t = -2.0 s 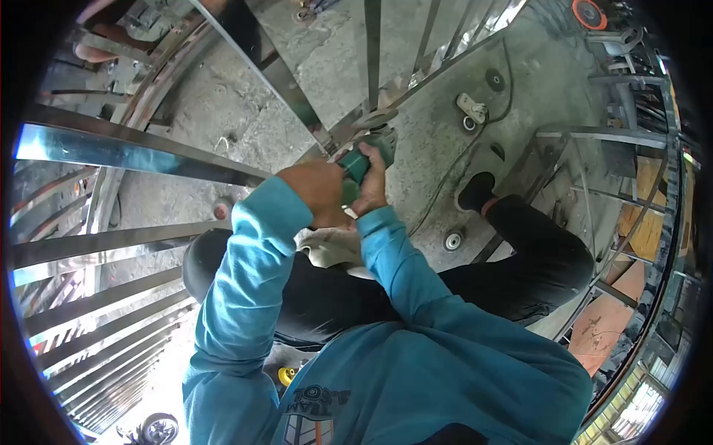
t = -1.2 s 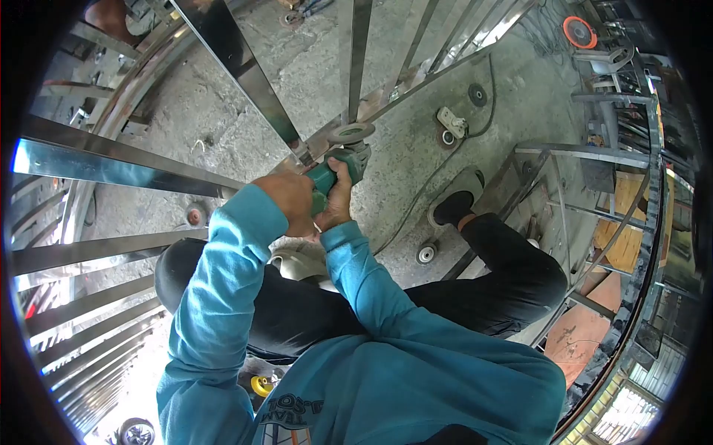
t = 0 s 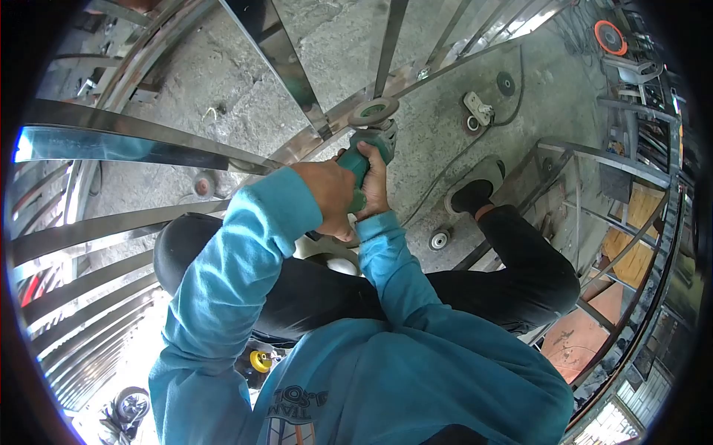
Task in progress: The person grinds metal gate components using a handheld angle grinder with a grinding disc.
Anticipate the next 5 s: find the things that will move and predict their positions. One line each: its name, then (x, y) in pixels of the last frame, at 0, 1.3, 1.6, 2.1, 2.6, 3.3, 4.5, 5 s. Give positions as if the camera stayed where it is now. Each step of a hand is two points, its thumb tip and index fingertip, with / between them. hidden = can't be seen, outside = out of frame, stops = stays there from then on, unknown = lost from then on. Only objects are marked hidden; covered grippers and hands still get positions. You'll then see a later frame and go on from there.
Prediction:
teal angle grinder: (354, 165) (451, 201) (435, 201) (411, 198) (418, 197) (462, 201) (522, 209) (523, 206)
green polishing compound block: (355, 201) (423, 225) (388, 153) (390, 130) (399, 136) (426, 229) (434, 245) (436, 232)
left hand: (343, 239)/(334, 194) (421, 252)/(449, 214) (404, 123)/(386, 120) (411, 128)/(383, 114) (418, 136)/(398, 124) (424, 251)/(443, 219) (471, 266)/(475, 208) (483, 252)/(477, 196)
right hand: (359, 144)/(347, 148) (471, 180)/(452, 175) (443, 185)/(459, 170) (400, 189)/(441, 165) (413, 186)/(452, 169) (467, 179)/(449, 177) (533, 210)/(542, 174) (493, 225)/(509, 180)

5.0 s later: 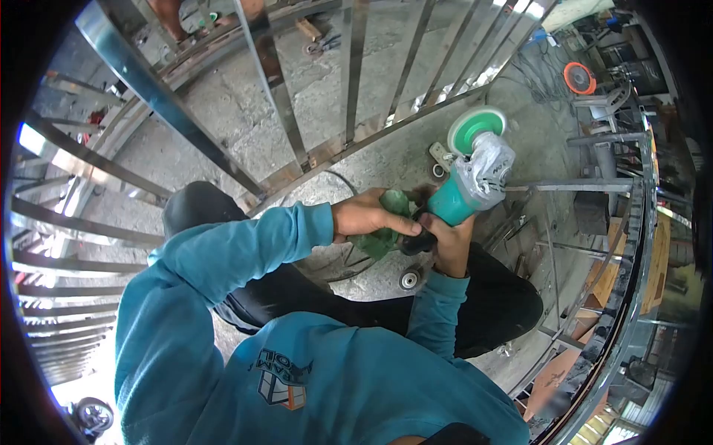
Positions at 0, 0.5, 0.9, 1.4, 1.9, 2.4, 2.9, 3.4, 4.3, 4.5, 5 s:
teal angle grinder: (455, 200) (433, 190) (420, 199) (364, 188) (351, 176) (349, 170) stops
green polishing compound block: (382, 227) (386, 256) (382, 250) (359, 230) (350, 212) (351, 207) stops
left hand: (419, 235)/(419, 202) (416, 259)/(423, 226) (413, 252)/(417, 235) (377, 212)/(338, 189) (366, 194)/(339, 177) (366, 189)/(343, 174) (368, 189)/(332, 174) (367, 188)/(335, 173) (366, 189)/(344, 174) stops
right hand: (429, 216)/(442, 183) (415, 230)/(431, 187) (409, 234)/(415, 204) (377, 222)/(385, 197) (368, 205)/(372, 184) (368, 199)/(370, 178) stops

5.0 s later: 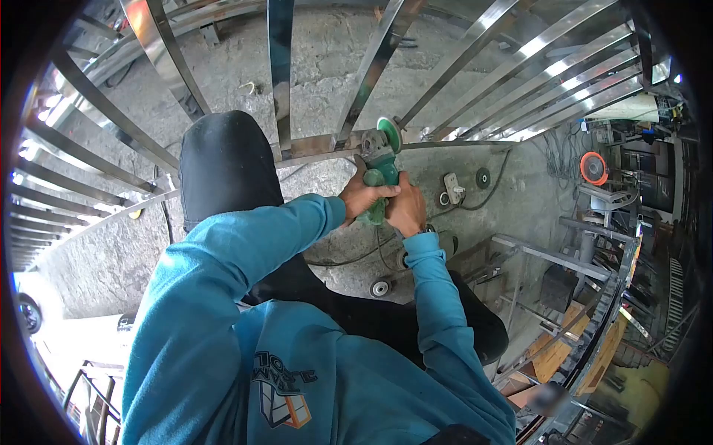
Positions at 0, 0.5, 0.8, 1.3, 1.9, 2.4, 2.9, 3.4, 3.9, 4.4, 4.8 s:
teal angle grinder: (383, 165) (407, 205) (421, 217) (390, 185) (383, 163) (381, 160) (380, 160) (379, 160) (382, 164) (425, 214) (436, 215)
green polishing compound block: (374, 197) (381, 229) (386, 218) (373, 209) (375, 187) (375, 183) (374, 183) (373, 182) (375, 187) (389, 232) (378, 242)
left hand: (400, 190)/(380, 169) (411, 231)/(385, 191) (408, 237)/(395, 203) (406, 209)/(373, 179) (398, 190)/(369, 164) (401, 189)/(367, 156) (400, 189)/(366, 156) (401, 190)/(361, 156) (400, 194)/(369, 163) (408, 255)/(394, 210) (407, 257)/(394, 225)
right hand: (389, 196)/(399, 182) (394, 232)/(409, 219) (401, 229)/(415, 220) (388, 209)/(403, 192) (385, 194)/(400, 174) (384, 194)/(398, 168) (383, 194)/(397, 165) (381, 194)/(396, 173) (382, 199)/(398, 177) (405, 231)/(417, 219) (425, 224)/(424, 213)

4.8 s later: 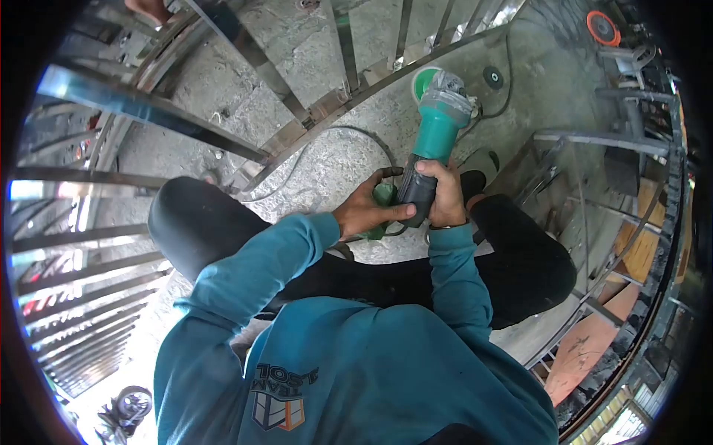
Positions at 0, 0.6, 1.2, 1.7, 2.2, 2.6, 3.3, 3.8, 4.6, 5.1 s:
teal angle grinder: (432, 147) (432, 136) (364, 139) (334, 148) (335, 149) (371, 158) (348, 155) (340, 160) (354, 133) (357, 133)
green polishing compound block: (381, 205) (376, 193) (335, 171) (309, 174) (306, 170) (339, 176) (322, 170) (327, 178) (362, 173) (365, 171)
left hand: (414, 211)/(397, 177) (408, 204)/(400, 166) (345, 195)/(338, 150) (309, 200)/(307, 155) (309, 197)/(311, 149) (353, 208)/(357, 151) (333, 199)/(334, 144) (337, 207)/(325, 155) (374, 195)/(350, 158) (377, 194)/(347, 145)
right hand: (420, 165)/(419, 151) (434, 149)/(421, 130) (371, 119)/(360, 127) (340, 127)/(334, 132) (341, 126)/(334, 131) (378, 133)/(367, 136) (350, 130)/(343, 133) (337, 142)/(338, 135) (340, 126)/(343, 116) (338, 123)/(341, 110)

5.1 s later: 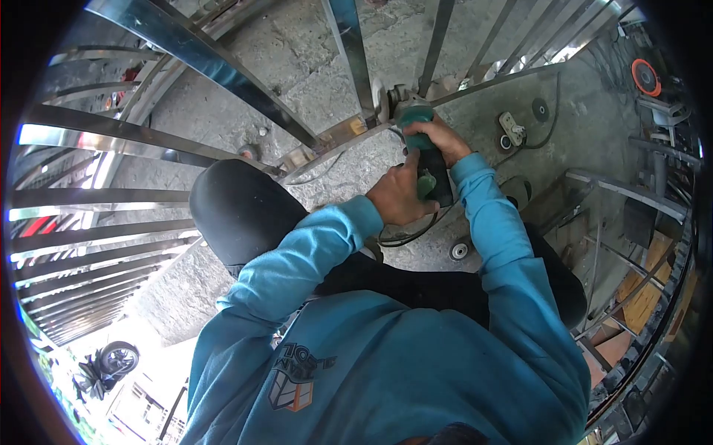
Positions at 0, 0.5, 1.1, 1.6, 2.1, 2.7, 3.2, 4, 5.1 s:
teal angle grinder: (422, 145) (428, 160) (468, 189) (462, 187) (440, 188) (431, 196) (463, 189) (473, 196) (427, 127)
green polishing compound block: (426, 184) (429, 208) (442, 226) (434, 202) (394, 134) (399, 129) (434, 177) (436, 215) (432, 168)
left hand: (434, 208)/(411, 154) (433, 229)/(424, 170) (446, 245)/(461, 209) (439, 229)/(458, 193) (379, 98)/(399, 111) (423, 123)/(406, 114) (454, 191)/(444, 168) (437, 237)/(447, 209) (462, 169)/(407, 132)
right hand: (405, 130)/(406, 117) (412, 150)/(415, 131) (475, 166)/(461, 167) (477, 165)/(465, 163) (431, 180)/(460, 155) (417, 191)/(452, 161) (470, 173)/(467, 162) (474, 175)/(470, 175) (427, 141)/(428, 95)

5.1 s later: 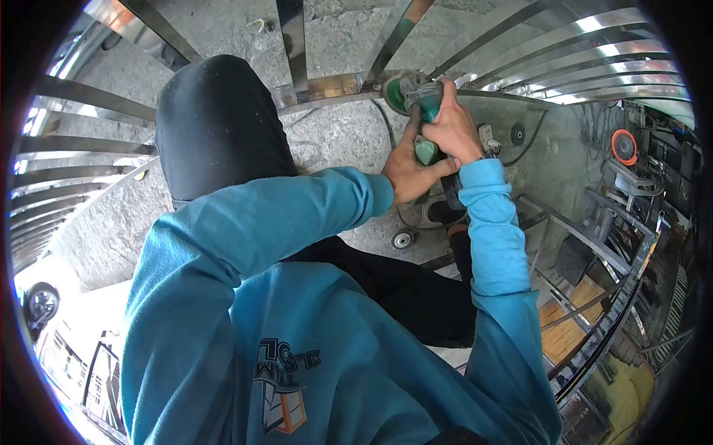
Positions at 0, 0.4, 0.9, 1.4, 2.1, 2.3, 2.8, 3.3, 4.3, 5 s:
teal angle grinder: (432, 111) (428, 103) (439, 114) (439, 112) (449, 135) (444, 128) (434, 123) (436, 124) (446, 133) (443, 117)
green polishing compound block: (426, 154) (421, 143) (431, 149) (435, 152) (450, 181) (447, 180) (439, 176) (441, 178) (447, 180) (448, 166)
left hand: (459, 165)/(408, 109) (455, 153)/(409, 103) (468, 164)/(421, 107) (476, 165)/(422, 110) (477, 210)/(427, 133) unknown
right hand: (426, 125)/(442, 83) (422, 116)/(442, 79) (431, 123)/(454, 88) (432, 125)/(453, 84) (444, 147)/(462, 102) (441, 139)/(456, 94) (431, 136)/(446, 92) (432, 136)/(446, 91) (443, 144)/(462, 103) (441, 131)/(455, 86)

